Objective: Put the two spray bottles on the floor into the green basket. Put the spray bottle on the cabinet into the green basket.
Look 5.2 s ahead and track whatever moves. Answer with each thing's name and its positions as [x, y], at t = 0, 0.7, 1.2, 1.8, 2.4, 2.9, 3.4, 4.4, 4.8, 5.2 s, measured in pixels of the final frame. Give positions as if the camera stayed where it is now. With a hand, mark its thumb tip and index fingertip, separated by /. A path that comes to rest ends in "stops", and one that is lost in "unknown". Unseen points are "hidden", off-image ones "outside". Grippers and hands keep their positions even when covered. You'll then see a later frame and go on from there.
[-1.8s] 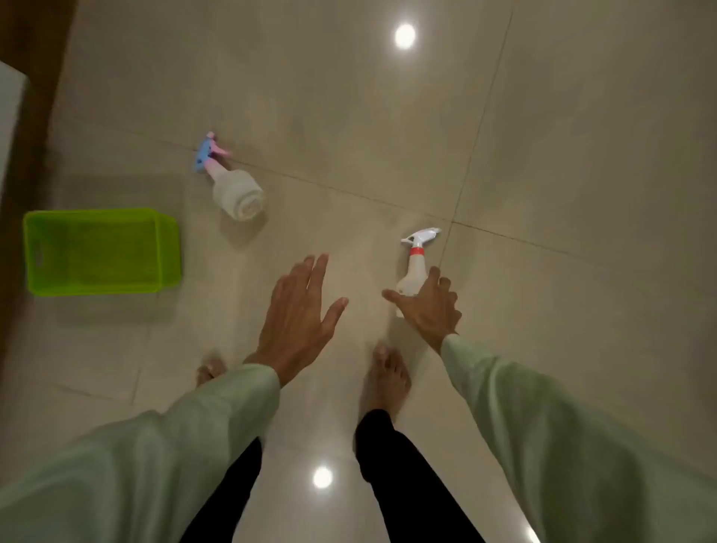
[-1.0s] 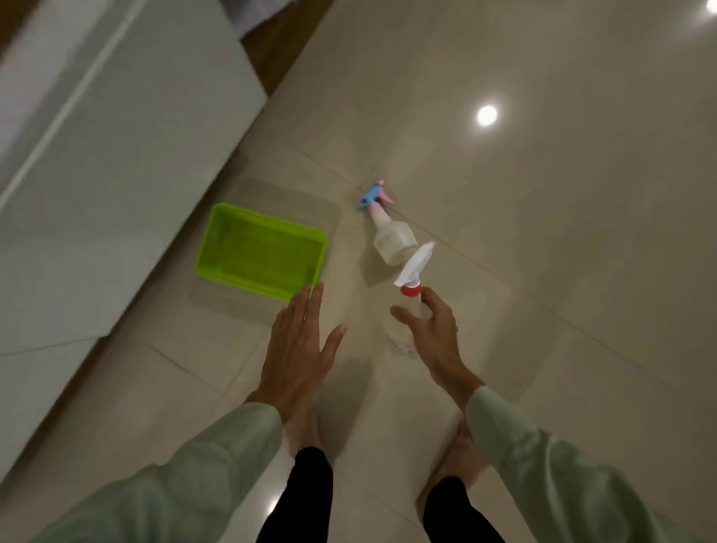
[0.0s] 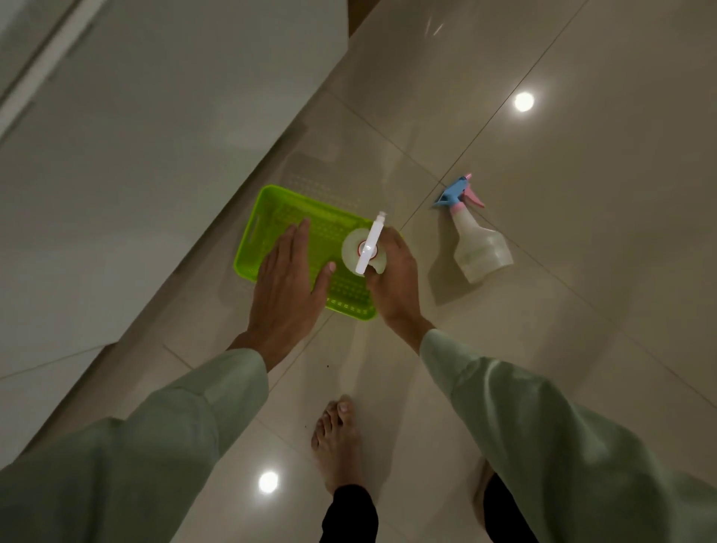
spray bottle with blue and pink trigger: [474, 237] [474, 237] [466, 239] [470, 255] [265, 243] [266, 226] stops
left hand: [330, 262]/[302, 219] [431, 226]/[425, 174] [461, 251]/[452, 218] [392, 308]/[378, 261] [219, 277]/[209, 237] [216, 270]/[208, 237] [217, 269]/[207, 235] outside unknown
right hand: [366, 264]/[370, 235] [459, 256]/[497, 219] [452, 244]/[463, 231] [447, 260]/[463, 233] [249, 251]/[268, 233] [259, 231]/[272, 210] [275, 238]/[273, 215] [78, 435]/[127, 314] unknown

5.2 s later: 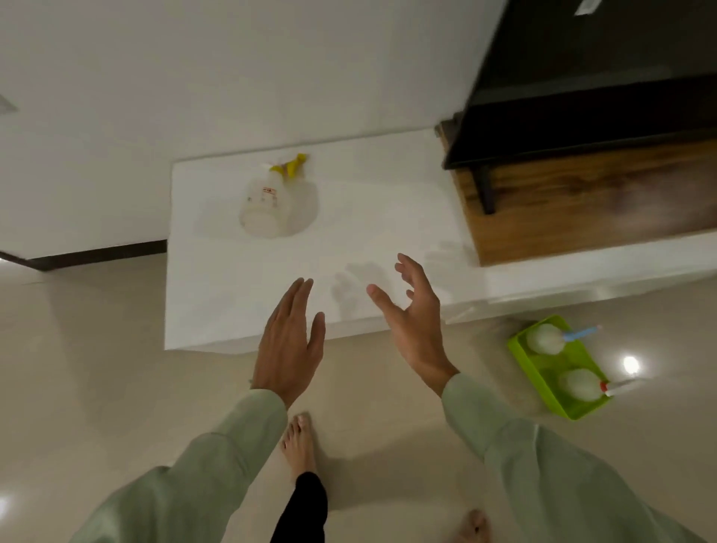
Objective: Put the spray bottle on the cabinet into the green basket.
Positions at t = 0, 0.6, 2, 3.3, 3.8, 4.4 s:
spray bottle with yellow trigger: [269, 204] [269, 204] [652, 398] [560, 370] stops
left hand: [320, 314]/[309, 280] [205, 202]/[200, 177] [623, 370]/[620, 335] [563, 340]/[564, 326] [562, 344]/[564, 329] [539, 341]/[532, 323]
right hand: [370, 287]/[397, 257] [222, 169]/[277, 173] [660, 398]/[670, 388] [563, 375]/[573, 367] [568, 380]/[582, 368] [582, 405]/[601, 412]

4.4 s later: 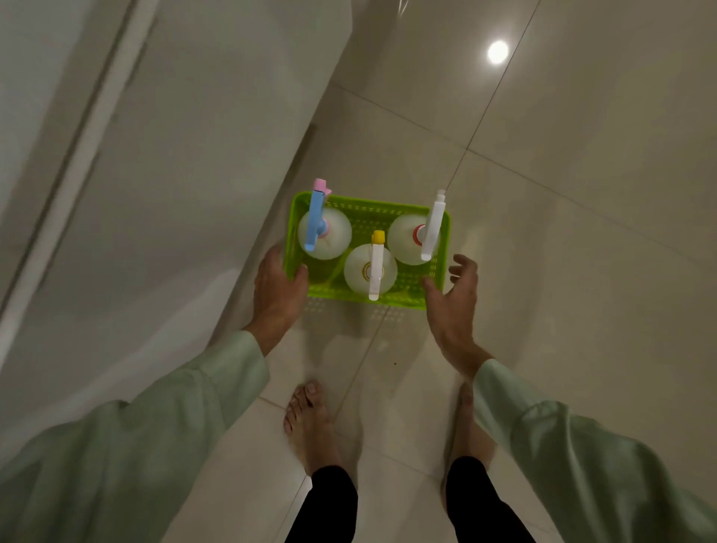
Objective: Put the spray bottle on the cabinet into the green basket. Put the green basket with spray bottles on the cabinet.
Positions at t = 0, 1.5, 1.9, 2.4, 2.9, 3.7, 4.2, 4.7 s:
white spray bottle with red collar: [416, 237] hidden hidden hidden outside outside stops
spray bottle with blue and pink trigger: [323, 231] hidden hidden hidden hidden hidden hidden outside
spray bottle with yellow trigger: [371, 271] hidden hidden hidden outside outside outside outside
green plastic basket: [367, 251] outside hidden outside outside outside stops

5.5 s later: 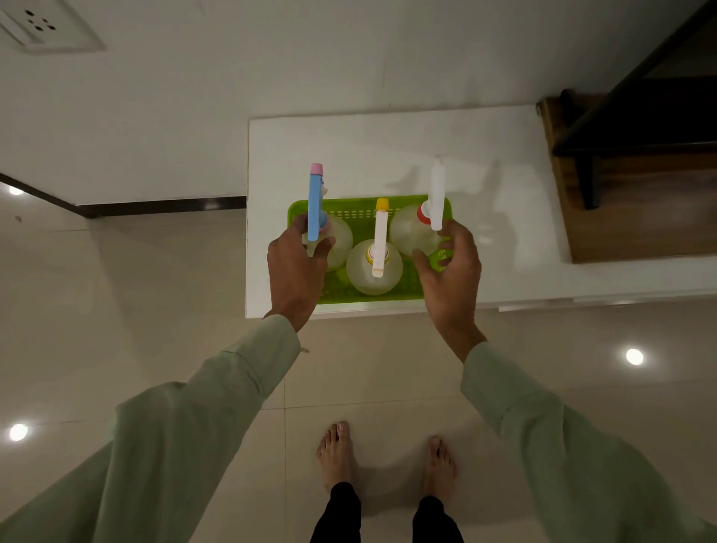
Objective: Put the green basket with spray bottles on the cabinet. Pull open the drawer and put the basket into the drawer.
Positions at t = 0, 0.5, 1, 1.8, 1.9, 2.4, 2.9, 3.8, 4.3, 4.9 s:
white drawer: [375, 312] [375, 312] [375, 312] [375, 312] [375, 312] [375, 312] [375, 312] [420, 349] [419, 371] [417, 397]
left hand: [333, 232]/[315, 214] [334, 234]/[316, 214] [359, 285]/[347, 257] [341, 316]/[342, 308] [344, 337]/[345, 331] [330, 327]/[338, 331] [309, 316]/[335, 311] [396, 389]/[390, 361] [390, 431]/[394, 413] [383, 481]/[395, 458]
right hand: [416, 255]/[439, 227] [411, 222]/[426, 206] [387, 287]/[395, 257] [451, 314]/[446, 302] [449, 338]/[444, 328] [429, 320]/[413, 319] [447, 306]/[417, 308] [419, 380]/[421, 367] [435, 426]/[426, 411] [443, 478]/[430, 465]

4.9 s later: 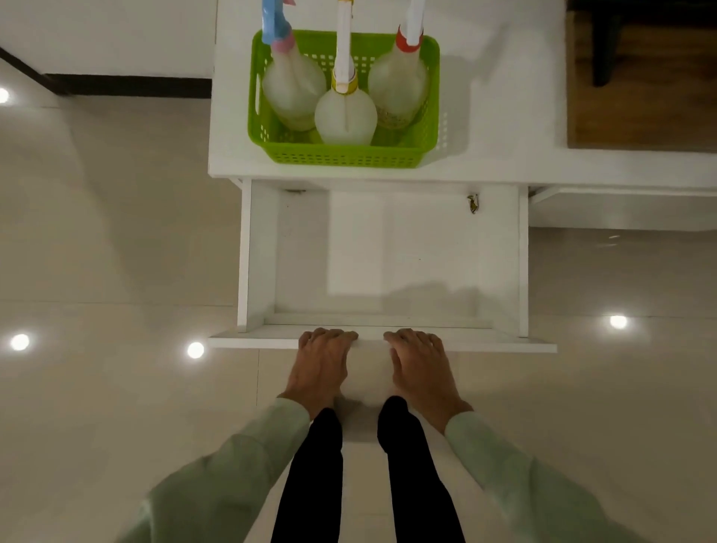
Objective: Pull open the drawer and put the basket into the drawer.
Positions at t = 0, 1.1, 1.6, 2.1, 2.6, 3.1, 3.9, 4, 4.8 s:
white spray bottle with red collar: [401, 67] [401, 66] [425, 125] [427, 241] [406, 251] [406, 268] [406, 275] [406, 275] [408, 258]
spray bottle with blue and pink trigger: [290, 69] [289, 67] [302, 129] [332, 244] [331, 253] [337, 269] [341, 276] [341, 276] [341, 259]
spray bottle with yellow trigger: [345, 101] [345, 99] [366, 167] [382, 277] [370, 280] [373, 294] [374, 299] [374, 299] [375, 282]
green plastic basket: [344, 100] [344, 98] [362, 153] [379, 263] [369, 269] [372, 285] [373, 288] [373, 288] [373, 271]
white drawer: [383, 274] [382, 278] [382, 278] [382, 278] [382, 278] [382, 278] [382, 278] [382, 278] [382, 260]
left hand: [338, 344]/[354, 328] [262, 123]/[257, 94] [269, 189]/[270, 158] [301, 296]/[303, 269] [314, 292]/[310, 274] [316, 305]/[315, 291] [314, 316]/[310, 294] [312, 324]/[312, 306] [320, 318]/[318, 323]
right hand: [399, 348]/[389, 339] [427, 129]/[427, 93] [454, 194]/[448, 149] [456, 294]/[455, 257] [432, 290]/[428, 272] [430, 299]/[429, 290] [434, 309]/[439, 290] [444, 314]/[445, 302] [440, 324]/[441, 324]

